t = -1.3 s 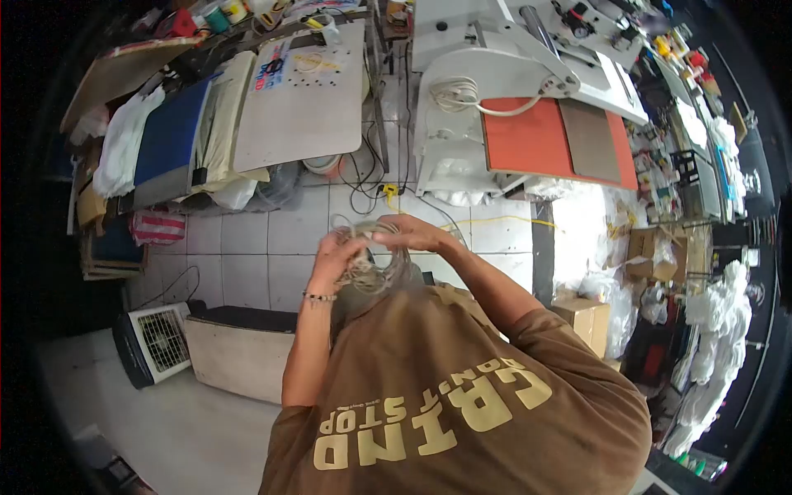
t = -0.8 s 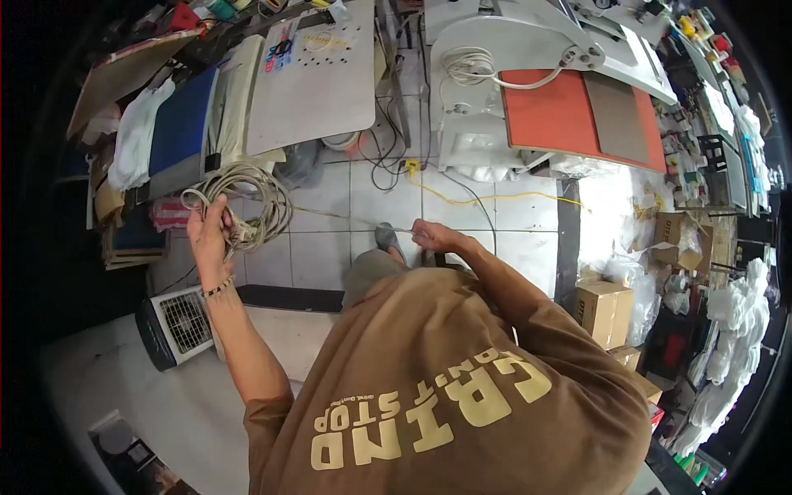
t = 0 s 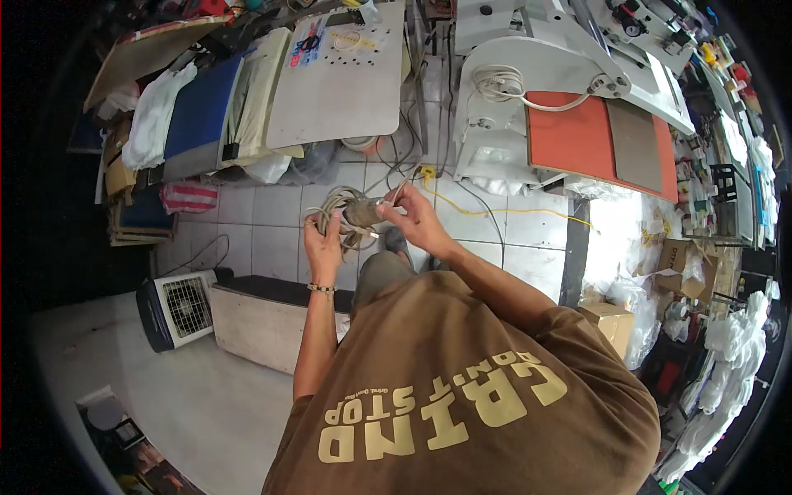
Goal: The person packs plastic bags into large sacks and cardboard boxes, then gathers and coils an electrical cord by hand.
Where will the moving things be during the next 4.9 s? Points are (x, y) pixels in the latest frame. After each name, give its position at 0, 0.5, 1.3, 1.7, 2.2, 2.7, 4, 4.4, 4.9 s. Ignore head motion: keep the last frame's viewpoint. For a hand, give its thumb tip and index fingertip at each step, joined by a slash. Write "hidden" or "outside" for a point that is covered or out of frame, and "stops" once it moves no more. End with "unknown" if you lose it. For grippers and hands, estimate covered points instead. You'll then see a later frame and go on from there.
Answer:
coiled beige electrical cord: (345, 217) (368, 218) (383, 214) (304, 163) (278, 97) (316, 78) hidden hidden hidden
left hand: (336, 210)/(330, 214) (355, 211)/(346, 213) (379, 201)/(367, 199) (277, 141)/(277, 146) (264, 74)/(265, 81) (317, 58)/(305, 46) (476, 239)/(482, 234) (588, 291)/(585, 285) (619, 329)/(616, 325)
right hand: (382, 207)/(388, 200) (396, 226)/(396, 227) (421, 224)/(423, 200) (365, 227)/(359, 219) (346, 77)/(344, 75) (333, 110)/(344, 113) (555, 394)/(549, 395) outside outside

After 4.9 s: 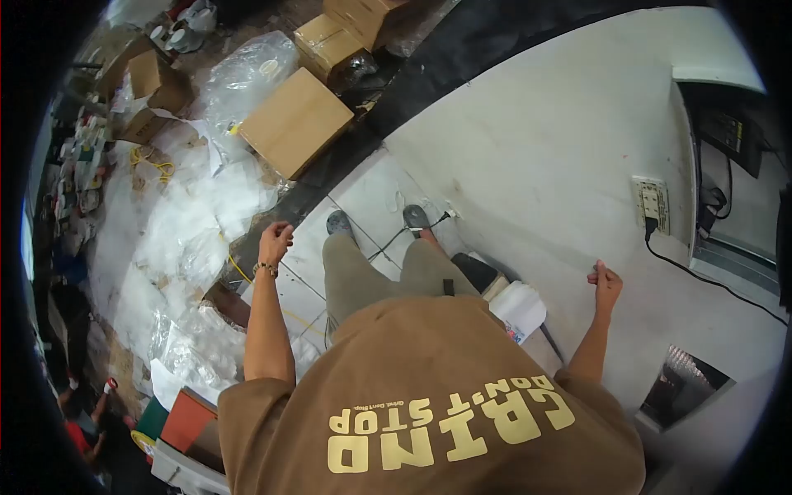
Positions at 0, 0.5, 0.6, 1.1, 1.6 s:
left hand: (290, 224)/(289, 223) (304, 275)/(302, 276) (297, 267)/(296, 267) (288, 230)/(285, 231) (308, 202)/(303, 202)

